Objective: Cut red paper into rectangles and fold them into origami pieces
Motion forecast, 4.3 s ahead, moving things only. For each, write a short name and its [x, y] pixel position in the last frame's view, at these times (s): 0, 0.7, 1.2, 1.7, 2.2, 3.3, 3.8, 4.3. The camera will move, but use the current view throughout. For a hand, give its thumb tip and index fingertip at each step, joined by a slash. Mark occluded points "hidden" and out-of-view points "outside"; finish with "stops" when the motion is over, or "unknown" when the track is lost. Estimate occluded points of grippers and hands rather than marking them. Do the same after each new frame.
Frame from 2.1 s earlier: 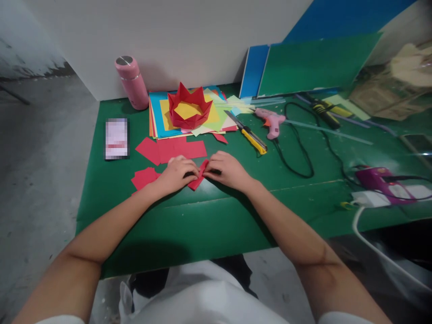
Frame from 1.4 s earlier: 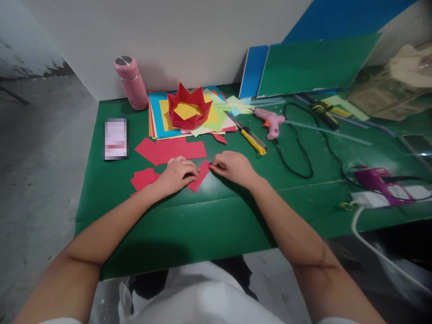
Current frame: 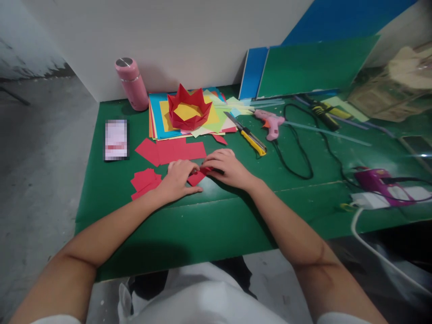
folded red paper piece: [199, 175] [201, 171] [201, 166] [199, 166] [199, 169] [199, 165] stops
left hand: [203, 187]/[197, 173] [203, 178]/[199, 167] [194, 168]/[198, 168] [195, 171]/[202, 167] [192, 171]/[203, 164] [195, 173]/[200, 163] [193, 170]/[200, 163] [192, 170]/[199, 163]
right hand: [205, 171]/[201, 169] [210, 164]/[209, 168] [200, 179]/[200, 176] [199, 175]/[199, 176] [200, 182]/[200, 180] [204, 177]/[200, 179] [204, 175]/[198, 174] [201, 174]/[203, 175]

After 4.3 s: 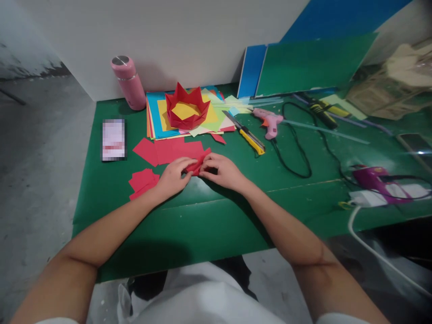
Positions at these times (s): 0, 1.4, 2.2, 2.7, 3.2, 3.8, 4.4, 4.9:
folded red paper piece: [198, 163] [198, 163] [198, 162] [198, 162] [198, 162] [199, 162] [207, 167] [210, 174]
left hand: [191, 170]/[197, 163] [191, 170]/[197, 163] [191, 171]/[198, 163] [194, 171]/[197, 163] [195, 171]/[197, 163] [194, 171]/[197, 163] [195, 171]/[204, 166] [191, 178]/[203, 174]
right hand: [199, 173]/[201, 175] [199, 173]/[204, 175] [200, 173]/[204, 174] [200, 172]/[205, 174] [198, 172]/[204, 174] [203, 178]/[198, 179] [208, 167]/[201, 164] [213, 169]/[200, 160]

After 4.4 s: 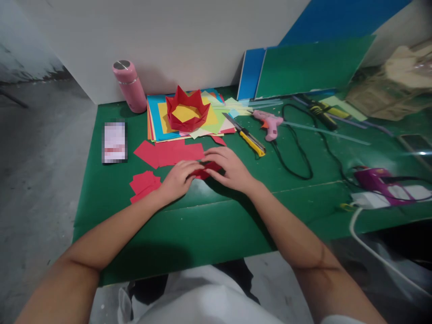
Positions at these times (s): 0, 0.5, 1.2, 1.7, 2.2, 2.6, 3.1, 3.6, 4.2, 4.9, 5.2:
folded red paper piece: [207, 169] [211, 176] [211, 181] [212, 182] stops
left hand: [195, 173]/[204, 168] [192, 180]/[204, 176] [195, 181]/[201, 181] [193, 180]/[201, 179] [194, 180]/[202, 180] [195, 181]/[202, 180] [195, 181]/[202, 180] [192, 182]/[203, 181] stops
right hand: [208, 169]/[202, 166] [214, 171]/[201, 162] [210, 171]/[198, 163] [207, 170]/[204, 169] [205, 170]/[205, 171] [205, 170]/[207, 172] [205, 170]/[207, 172] [205, 170]/[207, 172] [205, 170]/[205, 171] [205, 173]/[204, 176] [205, 172]/[202, 176]

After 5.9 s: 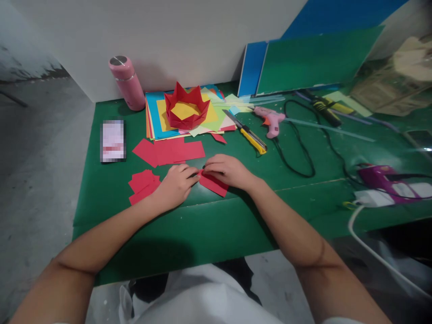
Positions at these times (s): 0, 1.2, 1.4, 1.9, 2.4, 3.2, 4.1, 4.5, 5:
folded red paper piece: [213, 184] [212, 183] [213, 182] [208, 184] [199, 187] stops
left hand: [191, 181]/[200, 179] [193, 180]/[201, 179] [193, 180]/[201, 179] [195, 173]/[196, 168] [199, 172]/[195, 178] [200, 172]/[200, 176] [201, 174]/[201, 178] [200, 171]/[199, 178] [200, 170]/[197, 178]

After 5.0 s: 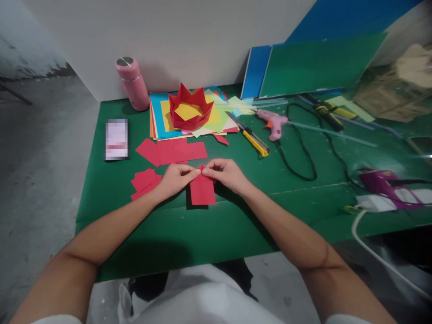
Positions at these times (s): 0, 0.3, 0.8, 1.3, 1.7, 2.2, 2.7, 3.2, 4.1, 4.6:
folded red paper piece: [203, 187] [203, 187] [203, 187] [201, 189] [199, 191] [200, 191] [200, 187] [200, 184] [213, 182] [212, 181]
left hand: [203, 171]/[199, 179] [202, 172]/[199, 178] [202, 175]/[199, 179] [203, 176]/[197, 180] [202, 180]/[196, 183] [202, 179]/[195, 182] [202, 176]/[195, 180] [199, 173]/[193, 176] [196, 177]/[202, 178] [196, 177]/[202, 180]

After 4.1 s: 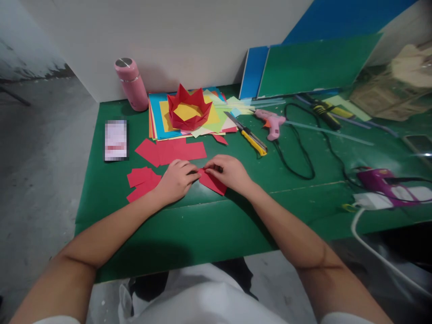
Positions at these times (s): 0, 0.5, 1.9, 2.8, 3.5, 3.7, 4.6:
right hand: [206, 169]/[205, 170] [205, 168]/[203, 170] [205, 174]/[205, 174] [205, 175]/[207, 175] [206, 174]/[207, 176] [212, 173]/[212, 176] [208, 173]/[202, 173]

